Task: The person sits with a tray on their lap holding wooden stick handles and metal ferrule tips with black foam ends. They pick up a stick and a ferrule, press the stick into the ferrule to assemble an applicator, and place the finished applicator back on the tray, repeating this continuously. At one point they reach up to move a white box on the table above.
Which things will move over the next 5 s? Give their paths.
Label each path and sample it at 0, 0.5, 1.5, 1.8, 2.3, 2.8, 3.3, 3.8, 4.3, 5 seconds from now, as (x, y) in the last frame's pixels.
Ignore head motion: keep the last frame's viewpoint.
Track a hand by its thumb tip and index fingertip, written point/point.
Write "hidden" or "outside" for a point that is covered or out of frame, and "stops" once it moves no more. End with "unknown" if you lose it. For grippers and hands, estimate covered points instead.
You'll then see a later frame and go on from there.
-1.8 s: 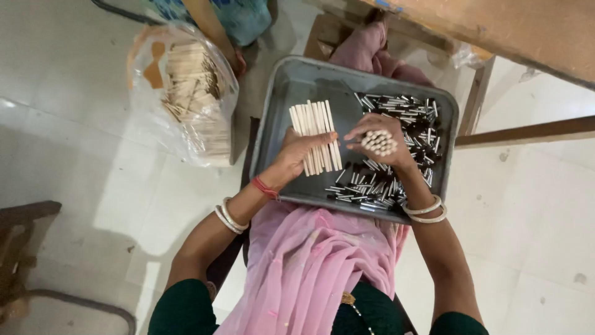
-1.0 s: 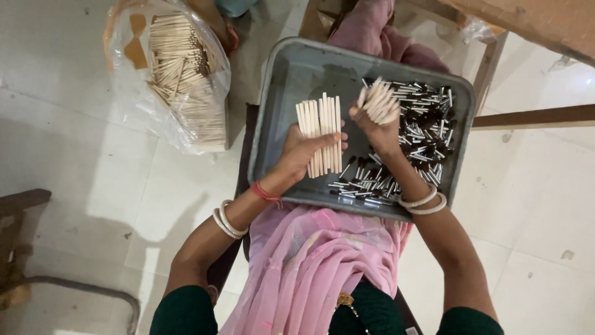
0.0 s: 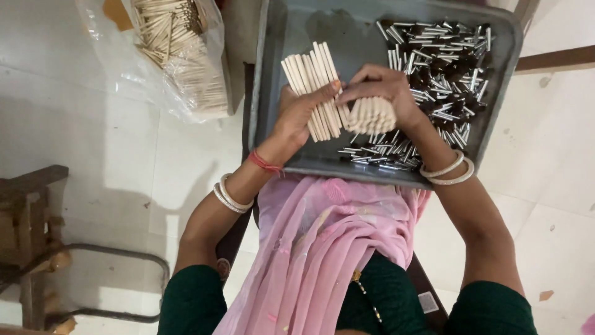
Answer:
thick bundle of wooden sticks: (373, 114) (400, 60) (389, 91) (354, 137) (396, 54) (379, 60) (419, 42) (377, 110) (361, 134) (373, 62)
flat bunch of wooden sticks: (316, 93) (322, 99) (313, 100) (309, 99) (322, 107) (322, 111) (316, 106) (314, 99) (317, 101) (328, 107)
left hand: (335, 86)/(334, 78) (339, 96)/(344, 82) (331, 85)/(334, 75) (332, 88)/(330, 77) (340, 100)/(342, 87) (342, 100)/(344, 98) (334, 95)/(338, 84) (326, 84)/(331, 71) (332, 89)/(335, 81) (344, 100)/(347, 91)
right hand: (353, 104)/(345, 94) (359, 76)/(371, 61) (360, 87)/(365, 79) (346, 130)/(337, 120) (362, 77)/(373, 59) (346, 85)/(352, 68) (370, 65)/(386, 43) (359, 98)/(358, 85) (341, 122)/(339, 114) (343, 92)/(348, 78)

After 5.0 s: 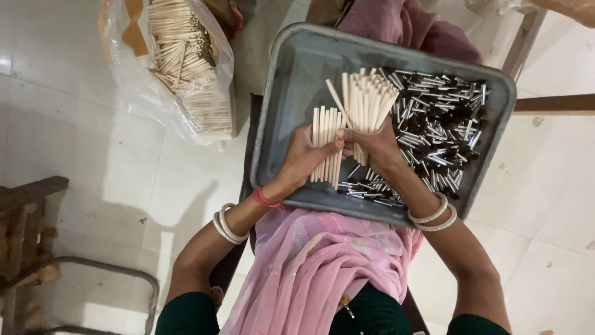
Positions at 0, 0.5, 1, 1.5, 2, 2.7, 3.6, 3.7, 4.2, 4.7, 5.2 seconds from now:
thick bundle of wooden sticks: (368, 107) (414, 99) (356, 164) (378, 110) (367, 114) (380, 124) (340, 194) (335, 194) (358, 102) (332, 129) outside
flat bunch of wooden sticks: (326, 145) (318, 139) (317, 135) (326, 151) (331, 147) (325, 155) (327, 151) (323, 150) hidden hidden hidden
left hand: (341, 140)/(344, 132) (328, 127)/(336, 116) (323, 123)/(330, 112) (330, 150)/(342, 132) (336, 144)/(340, 146) (331, 141)/(339, 140) (323, 123)/(340, 128) (327, 128)/(340, 131) (341, 153)/(333, 101) (352, 165)/(352, 119) outside
right hand: (340, 132)/(345, 119) (365, 122)/(376, 96) (342, 149)/(346, 144) (354, 117)/(366, 105) (334, 137)/(341, 123) (355, 121)/(381, 94) (330, 181)/(324, 183) (329, 184)/(321, 187) (334, 121)/(339, 100) (324, 150)/(324, 109) outside

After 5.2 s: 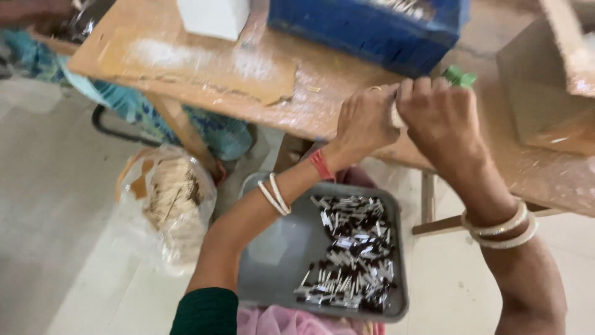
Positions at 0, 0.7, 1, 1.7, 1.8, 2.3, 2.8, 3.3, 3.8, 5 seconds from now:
thick bundle of wooden sticks: (397, 114) (398, 72) (397, 73) (411, 76) (431, 77) (332, 11) outside outside outside (302, 208)
white box: (214, 13) (214, 13) (214, 13) (214, 13) (214, 13) outside outside outside outside hidden
left hand: (390, 119)/(396, 91) (410, 91)/(400, 51) (404, 98)/(404, 53) (402, 110)/(399, 78) (390, 103)/(385, 51) (215, 7)/outside (151, 20)/(143, 19) (152, 20)/(143, 23) (237, 33)/outside (301, 249)/(313, 235)
right hand: (424, 94)/(421, 97) (376, 100)/(377, 27) (381, 66)/(383, 53) (397, 60)/(409, 52) (426, 51)/(440, 44) outside outside outside outside (302, 248)/(287, 244)

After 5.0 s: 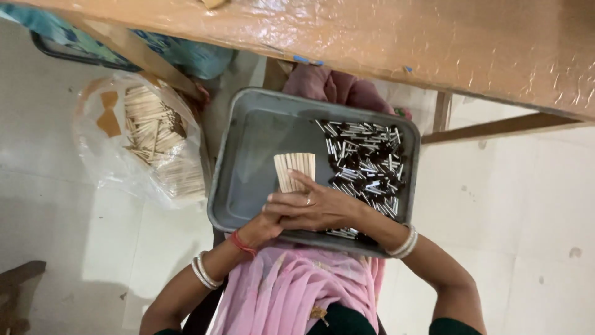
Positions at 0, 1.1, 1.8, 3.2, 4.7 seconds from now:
thick bundle of wooden sticks: (295, 177) (277, 186) (269, 181) (280, 192) (289, 195)
wooden applicator stick: hidden (297, 188) (288, 183) (299, 199) (254, 142)
left hand: (296, 219)/(309, 203) (293, 202)/(291, 193) (286, 194)/(284, 182) (290, 211)/(295, 203) (301, 210)/(299, 205)
right hand: (296, 223)/(280, 221) (354, 206)/(350, 200) (347, 166)/(348, 157) (336, 171)/(333, 171) (363, 179)/(366, 177)

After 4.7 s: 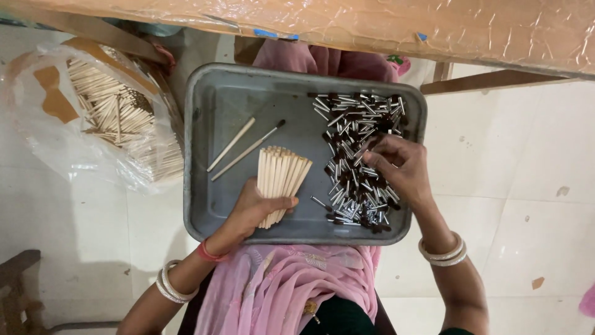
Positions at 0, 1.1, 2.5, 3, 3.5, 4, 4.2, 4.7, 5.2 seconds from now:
thick bundle of wooden sticks: (280, 183) (286, 174) (272, 167) (270, 179) (274, 177) (254, 168) (267, 177) (273, 184) (278, 193)
wooden applicator stick: hidden (310, 181) (294, 187) (238, 168) stops
wooden applicator stick: hidden hidden hidden (292, 193) (296, 193) (270, 136) (225, 141) stops
wooden applicator stick: hidden hidden hidden hidden hidden hidden (291, 191) (297, 196) (305, 207)
left hand: (294, 201)/(292, 192) (298, 202)/(291, 186) (285, 184)/(276, 162) (291, 199)/(288, 182) (291, 200)/(292, 185) (267, 181)/(257, 163) (286, 195)/(281, 178) (294, 202)/(294, 191) (295, 215)/(294, 197)
right hand: (366, 156)/(370, 153) (342, 156)/(344, 154) (312, 167)/(311, 162) (338, 142)/(332, 136) (330, 153)/(327, 146) (352, 171)/(334, 165) (358, 181)/(344, 174) (354, 180)/(343, 173) (352, 171)/(350, 166)

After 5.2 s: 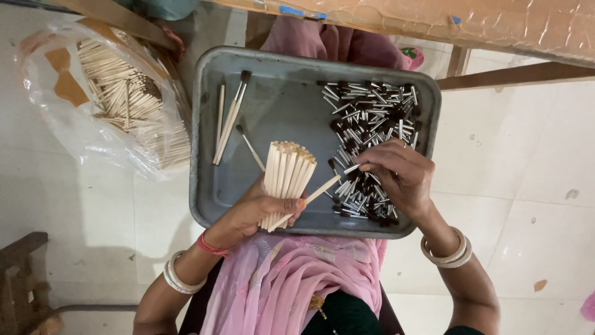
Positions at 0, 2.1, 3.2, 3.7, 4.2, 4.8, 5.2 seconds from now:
thick bundle of wooden sticks: (286, 181) hidden (276, 170) (260, 177) (272, 182) (270, 179) (270, 177)
wooden applicator stick: (311, 197) (232, 124) stops
wooden applicator stick: hidden hidden (306, 180) (184, 179) stops
wooden applicator stick: hidden hidden hidden (284, 192) (295, 194) (291, 195) (299, 170)
right hand: (363, 161)/(361, 155) (370, 164)/(367, 158) (327, 146)/(324, 146) (334, 141)/(332, 131) (334, 148)/(331, 142) (338, 150)/(336, 144) (306, 159)/(306, 153)

